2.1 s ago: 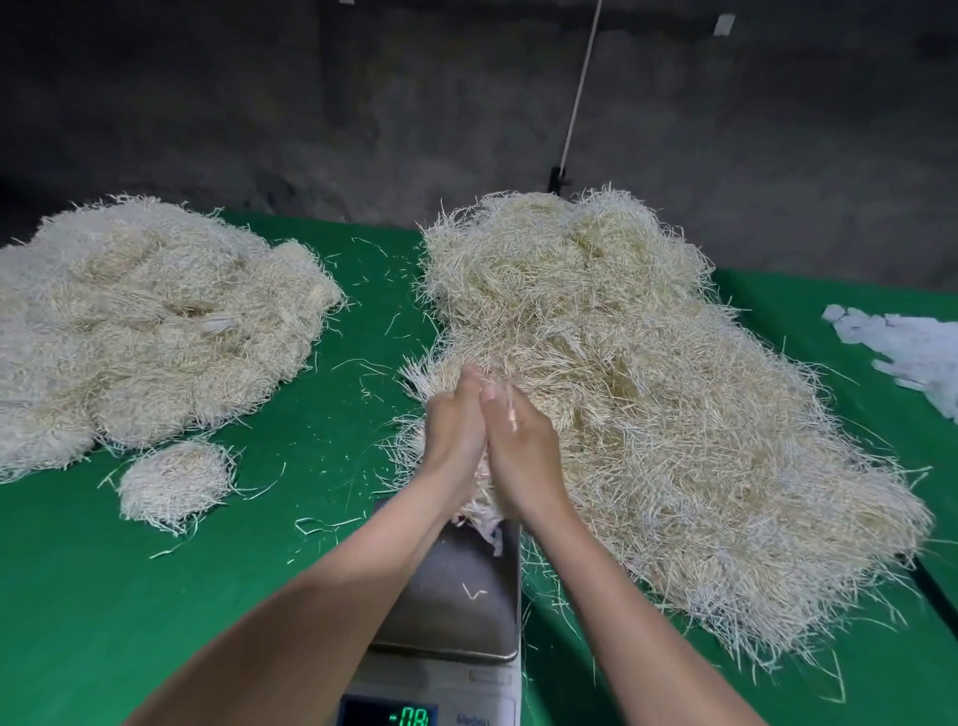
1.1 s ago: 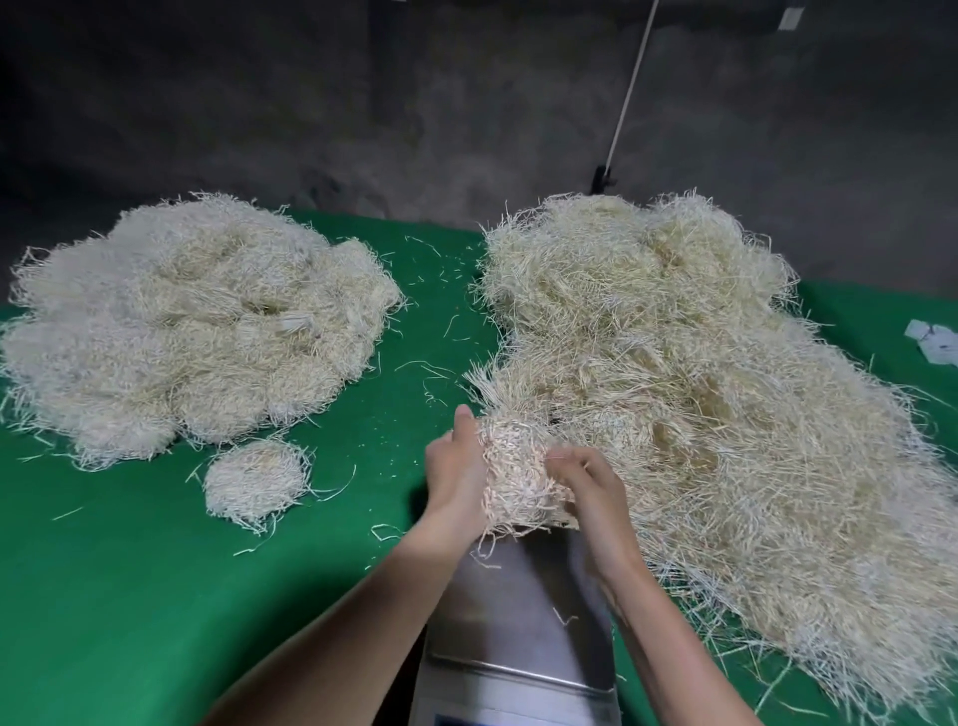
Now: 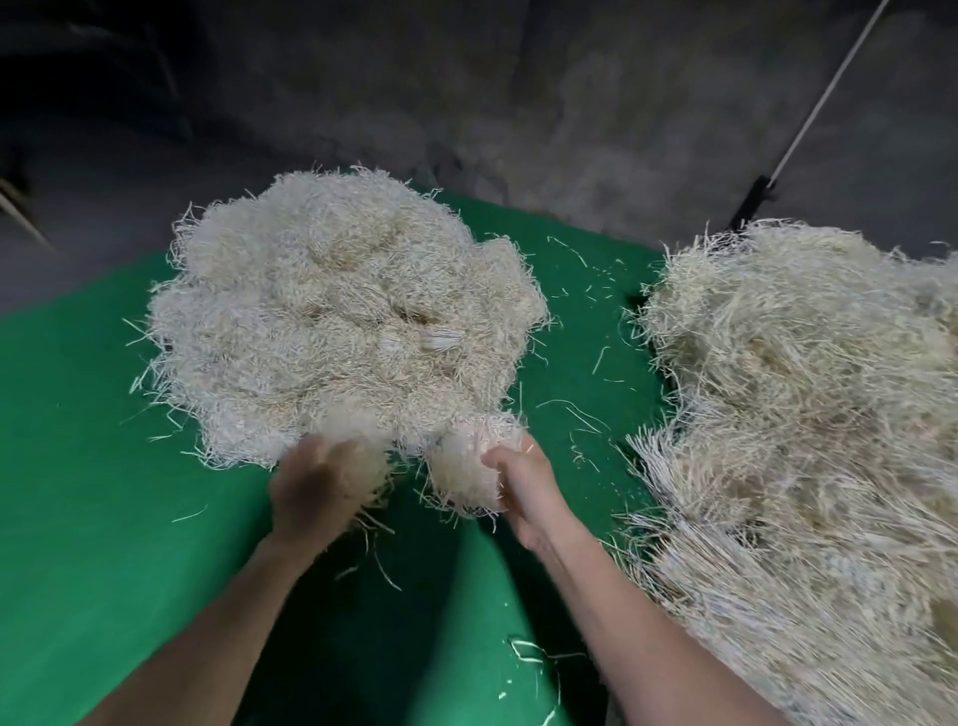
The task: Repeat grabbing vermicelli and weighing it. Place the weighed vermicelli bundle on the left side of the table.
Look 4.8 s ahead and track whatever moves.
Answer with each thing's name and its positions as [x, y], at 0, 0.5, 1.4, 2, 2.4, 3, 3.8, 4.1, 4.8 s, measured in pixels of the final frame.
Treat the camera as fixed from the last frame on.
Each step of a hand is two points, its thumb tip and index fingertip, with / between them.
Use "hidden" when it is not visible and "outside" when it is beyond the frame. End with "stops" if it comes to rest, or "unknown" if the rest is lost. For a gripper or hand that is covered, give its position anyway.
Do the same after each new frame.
round vermicelli bundle: [472, 464] [408, 445] hidden hidden hidden hidden hidden hidden hidden
round vermicelli bundle: [344, 467] [317, 485] hidden hidden hidden hidden hidden hidden hidden
left hand: [352, 470]/[350, 444] [395, 513]/[428, 454] [669, 594]/[672, 598] outside outside outside outside outside outside
right hand: [481, 469]/[492, 432] [415, 460]/[442, 440] outside outside outside outside outside outside outside

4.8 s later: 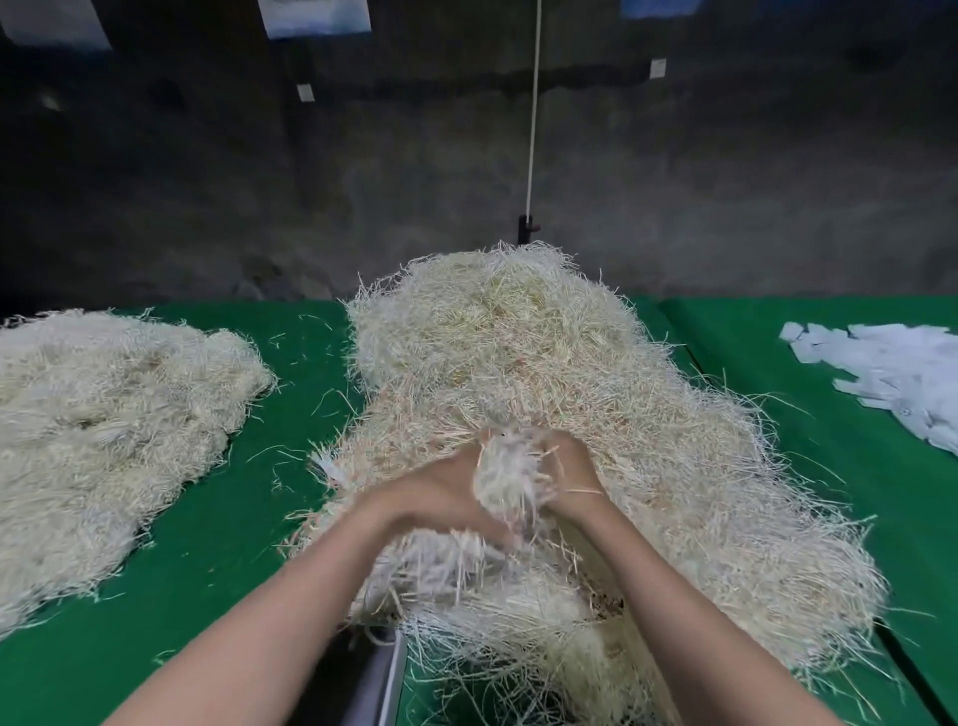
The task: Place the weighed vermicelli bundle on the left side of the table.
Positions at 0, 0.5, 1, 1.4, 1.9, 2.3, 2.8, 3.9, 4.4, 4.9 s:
loose vermicelli bundle: [501, 482] [466, 463] [436, 439] [432, 403] [465, 451] [439, 444] [390, 439] [285, 568] [298, 693] [289, 689]
left hand: [521, 551]/[509, 447] [473, 406]/[454, 409] [433, 389]/[438, 392] [460, 408]/[454, 398] [502, 463]/[489, 445] [394, 436]/[443, 431] [394, 383]/[390, 401] [136, 549]/[172, 499] [218, 684]/[221, 620] [202, 632]/[216, 610]
right hand: [517, 458]/[507, 446] [562, 512]/[569, 492] [540, 528]/[554, 435] [456, 485]/[443, 478] [472, 418]/[474, 432] [479, 482]/[478, 501] [526, 441]/[521, 386] [254, 645]/[297, 544] outside/[320, 668] outside/[328, 611]

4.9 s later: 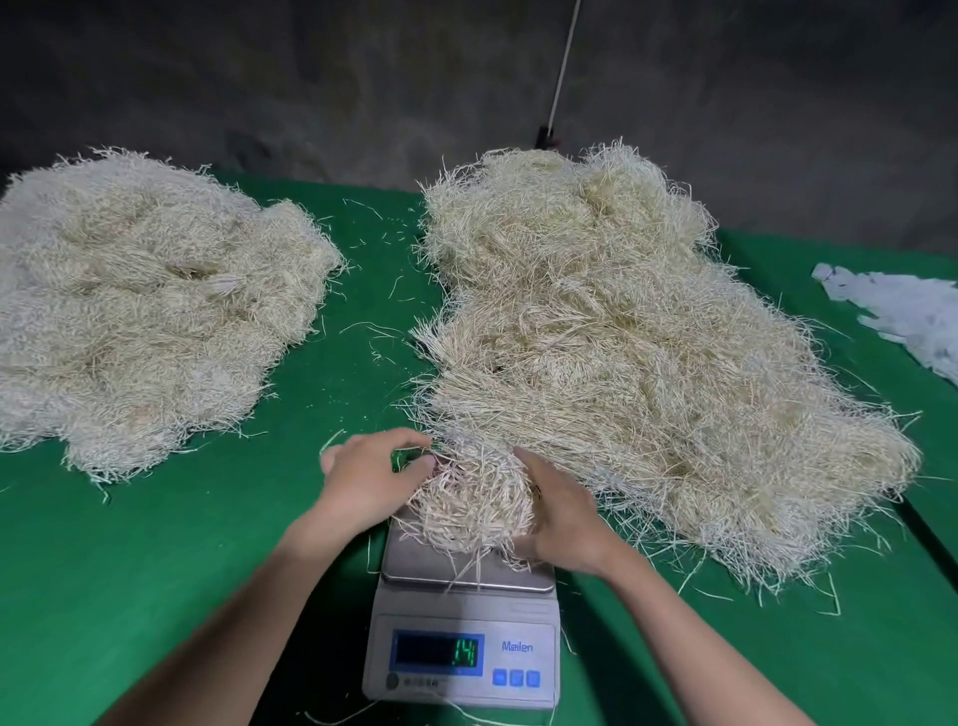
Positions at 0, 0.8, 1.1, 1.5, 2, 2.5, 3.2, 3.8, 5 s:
small tuft of vermicelli: hidden hidden hidden hidden hidden [633, 366] [662, 311] [636, 277] [657, 330]
left hand: [433, 444]/[434, 430] [445, 414]/[439, 400] [448, 414]/[442, 401] [453, 415]/[446, 403] [509, 387]/[499, 375] [619, 341]/[621, 331] [645, 270]/[662, 274] [627, 228]/[648, 246] [663, 279]/[667, 285]
right hand: [508, 544]/[513, 442] [540, 479]/[523, 408] [537, 478]/[522, 408] [539, 479]/[523, 412] [630, 420]/[636, 393] [671, 371]/[657, 342] [708, 275]/[704, 235] [679, 377]/[674, 299] [673, 337]/[675, 358]

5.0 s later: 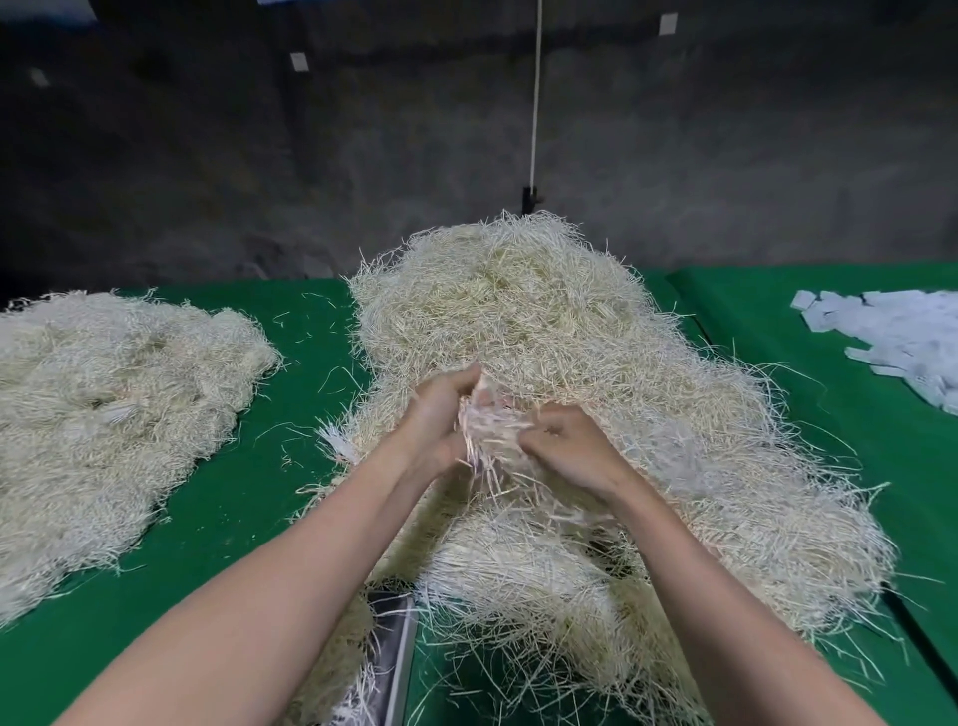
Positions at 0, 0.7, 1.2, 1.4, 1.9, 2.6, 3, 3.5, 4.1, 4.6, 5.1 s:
small tuft of vermicelli: [491, 431] [441, 403] [414, 386] [392, 369] [432, 387] [348, 353] [367, 329] [438, 379] [380, 360] [265, 375] [246, 545]
left hand: [487, 374]/[495, 378] [429, 339]/[436, 351] [389, 322]/[402, 325] [378, 322]/[390, 320] [425, 326]/[433, 329] [347, 309]/[355, 313] [425, 331]/[411, 331] [433, 331]/[415, 348] [363, 299]/[349, 336] [230, 295]/[197, 353] [214, 552]/[240, 513]
right hand: [513, 437]/[520, 461] [537, 445]/[537, 421] [565, 500]/[548, 503] [615, 528]/[608, 513] [436, 440]/[433, 438] [512, 488]/[503, 427] [427, 468]/[427, 476] [509, 429]/[502, 461] [562, 378]/[546, 370] [258, 459]/[272, 433] [277, 536]/[266, 526]

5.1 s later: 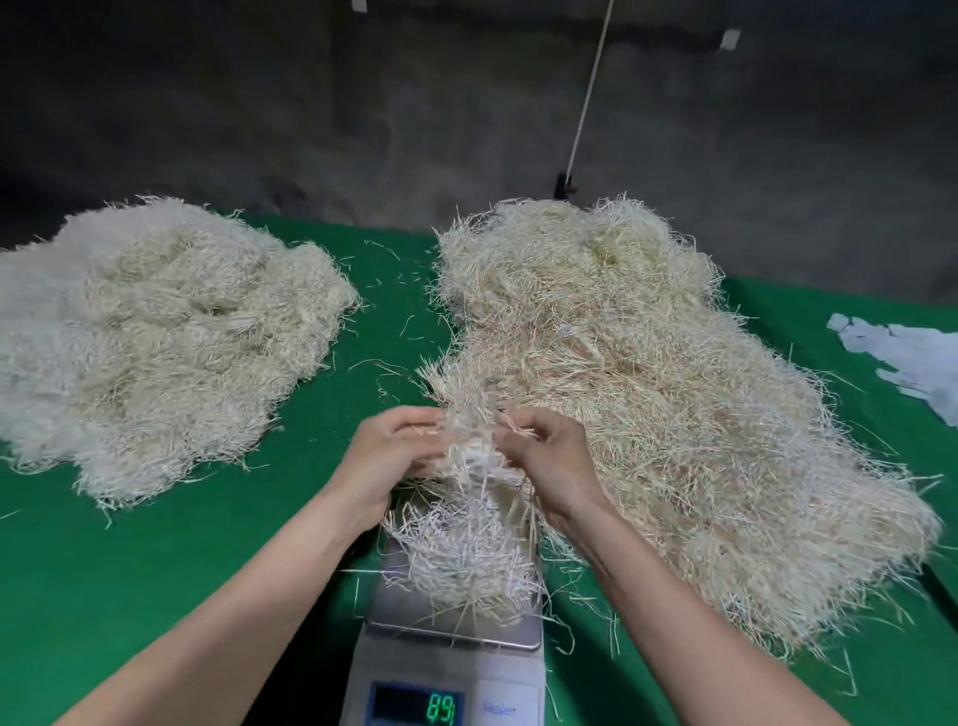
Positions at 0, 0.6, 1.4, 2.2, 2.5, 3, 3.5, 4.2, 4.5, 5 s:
loose vermicelli bundle: [464, 554] [464, 554] [464, 554] [464, 554] [464, 554] [451, 530] [494, 440] [500, 428] [509, 403] [514, 433]
left hand: [459, 441]/[447, 418] [450, 485]/[460, 474] [424, 418]/[447, 409] [446, 422]/[465, 421] [437, 454]/[450, 450] [420, 466]/[388, 453] [481, 371]/[498, 397] [485, 359]/[515, 386] [490, 378]/[478, 371] [503, 386]/[510, 424]
right hand: [498, 437]/[495, 427] [464, 506]/[457, 496] [558, 421]/[526, 406] [555, 434]/[523, 421] [446, 549]/[450, 437] [483, 541]/[468, 491] [493, 380]/[528, 341] [498, 364]/[496, 354] [552, 335]/[536, 355] [539, 391]/[534, 416]

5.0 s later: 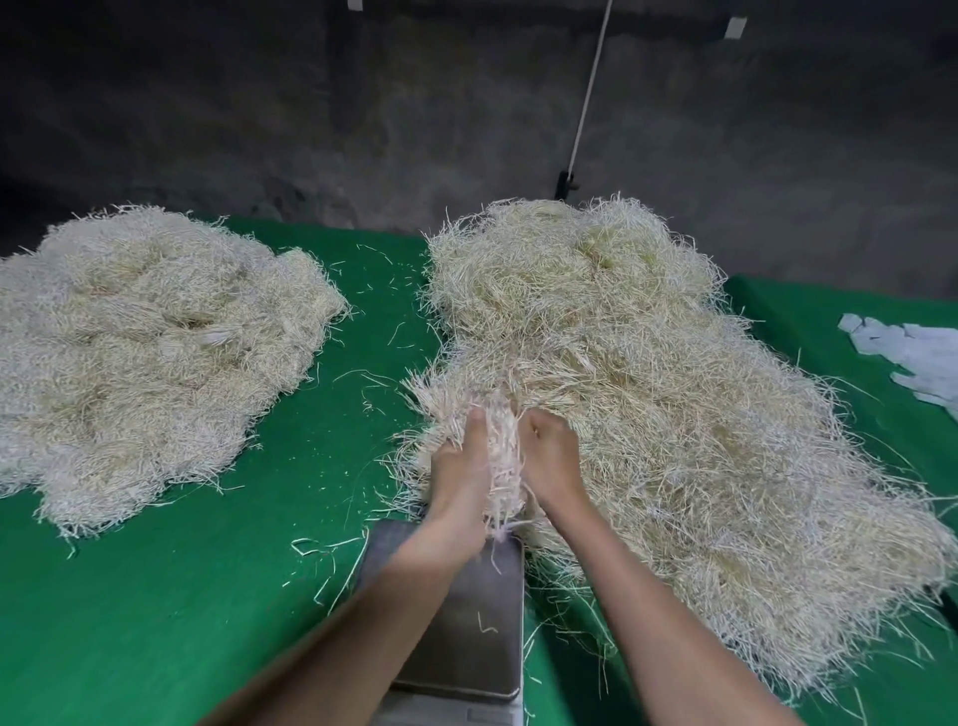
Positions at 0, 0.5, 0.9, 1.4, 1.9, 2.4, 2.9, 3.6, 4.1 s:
loose vermicelli bundle: [494, 457] [472, 459] [500, 464] [499, 461] [480, 458] [504, 477] [513, 442] [483, 444] [504, 470]
left hand: [480, 407]/[491, 445] [453, 398]/[472, 425] [520, 433]/[491, 402] [471, 400]/[469, 428] [480, 410]/[489, 420] [537, 417]/[507, 401] [489, 378]/[533, 408] [478, 406]/[495, 413] [516, 409]/[496, 401]
right hand: [520, 413]/[512, 442] [481, 441]/[481, 454] [500, 386]/[502, 381] [515, 407]/[491, 420] [501, 434]/[485, 451] [527, 405]/[496, 404] [549, 393]/[531, 409] [506, 406]/[491, 449] [507, 385]/[489, 383]

